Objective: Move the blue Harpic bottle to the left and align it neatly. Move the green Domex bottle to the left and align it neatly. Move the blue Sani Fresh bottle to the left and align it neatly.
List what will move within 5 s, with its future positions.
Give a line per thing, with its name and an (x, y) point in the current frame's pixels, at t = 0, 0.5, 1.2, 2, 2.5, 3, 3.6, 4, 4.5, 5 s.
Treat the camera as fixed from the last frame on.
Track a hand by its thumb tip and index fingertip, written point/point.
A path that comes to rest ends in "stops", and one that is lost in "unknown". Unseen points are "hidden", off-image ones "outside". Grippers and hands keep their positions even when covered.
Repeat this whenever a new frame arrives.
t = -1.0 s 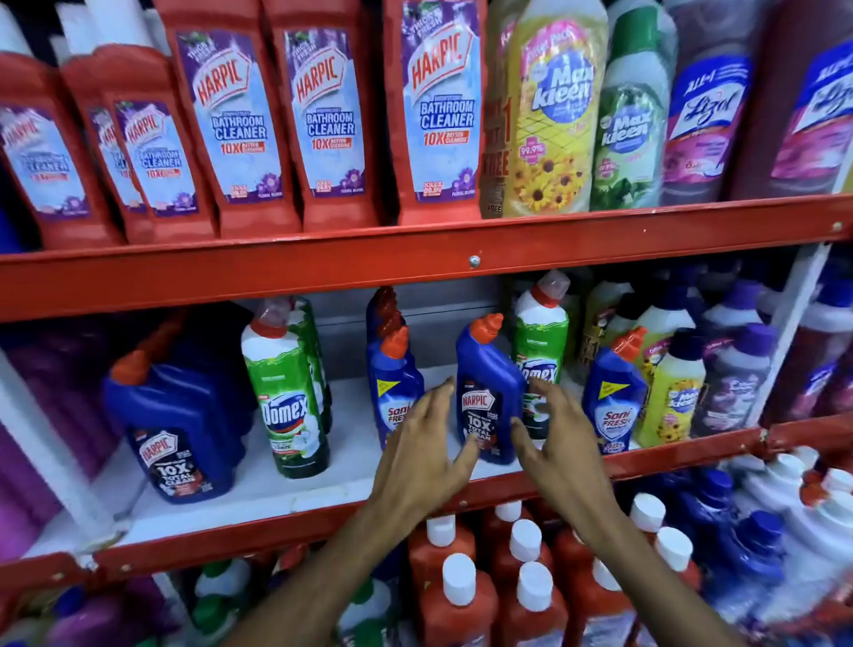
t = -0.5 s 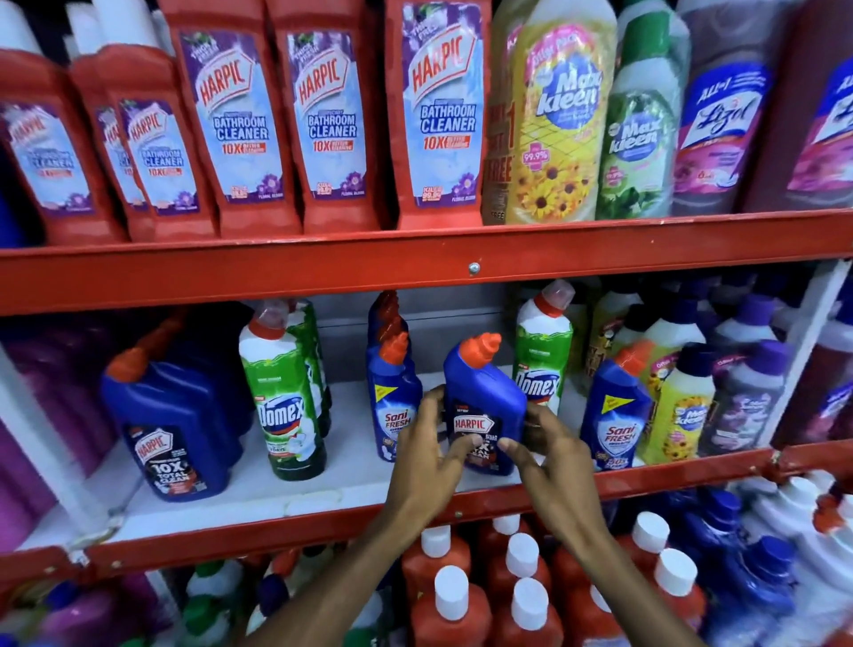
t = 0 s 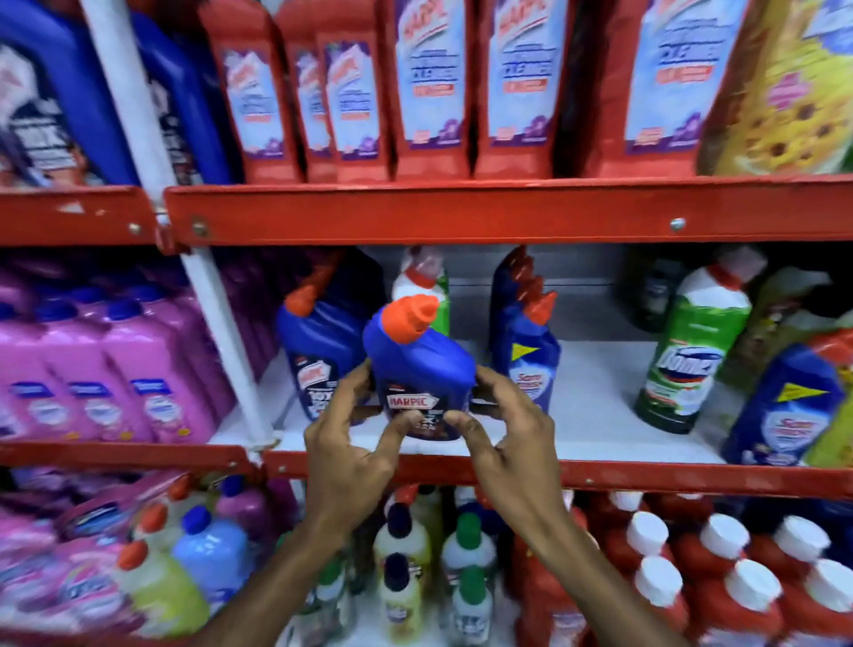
blue Harpic bottle with orange cap: (420, 372) (313, 382) (306, 389) stops
green Domex bottle: (693, 344) (693, 344) (693, 344) (690, 337) (624, 329) (413, 359) stops
blue Sani Fresh bottle with orange cap: (786, 404) (786, 404) (786, 404) (786, 404) (786, 404) (786, 404) (786, 404) (786, 404) (767, 400) (619, 376)
left hand: (417, 413)/(384, 359) (305, 414)/(278, 373) (469, 426)/(450, 354) (671, 385)/(655, 334) (621, 381)/(591, 313) (423, 404)/(384, 340) (445, 421)/(411, 360) (618, 460)/(614, 384) (770, 440)/(750, 399) (628, 407)/(602, 371)
right hand: (452, 410)/(461, 367) (326, 409)/(338, 379) (535, 419)/(569, 358) (684, 413)/(711, 370) (647, 393)/(654, 354) (444, 408)/(440, 371) (500, 425)/(513, 369) (689, 463)/(716, 392) (799, 451)/(801, 409) (653, 419)/(648, 383)

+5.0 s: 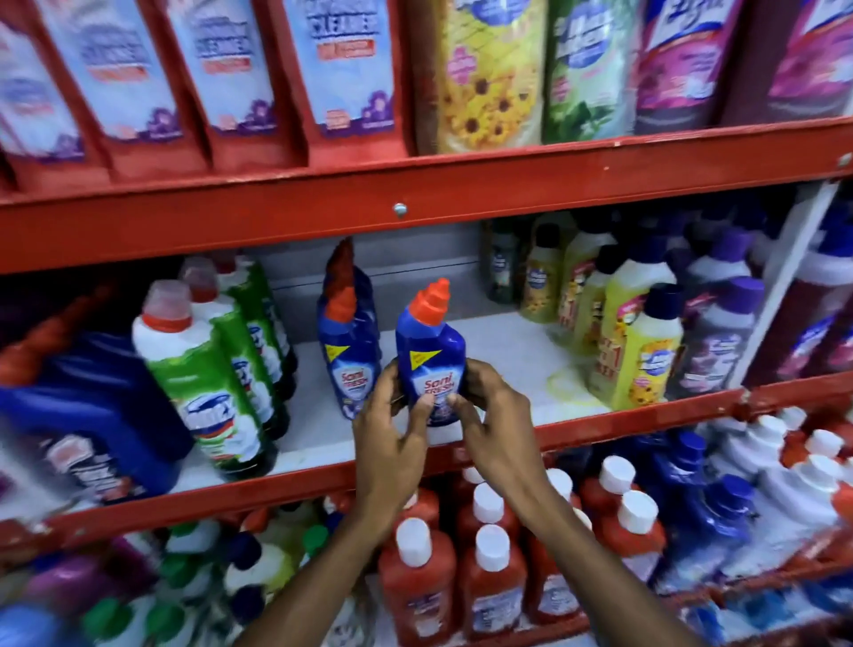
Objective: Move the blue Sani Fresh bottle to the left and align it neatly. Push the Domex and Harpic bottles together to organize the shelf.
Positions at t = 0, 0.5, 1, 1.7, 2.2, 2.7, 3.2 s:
blue Harpic bottle with orange cap: (77, 440) (77, 440) (77, 440) (77, 440) (77, 440) (77, 440) (99, 425)
blue Sani Fresh bottle with orange cap: (431, 360) (351, 390) stops
left hand: (428, 392)/(409, 360) (347, 419)/(335, 394) (334, 410)/(325, 381) (188, 459)/(184, 425) (182, 410)/(209, 396) (142, 452)/(169, 405) (56, 452)/(69, 421)
right hand: (457, 399)/(450, 364) (373, 424)/(370, 392) (383, 403)/(369, 386) (320, 427)/(302, 413) (260, 397)/(256, 384) (274, 422)/(276, 399) (123, 450)/(149, 415)

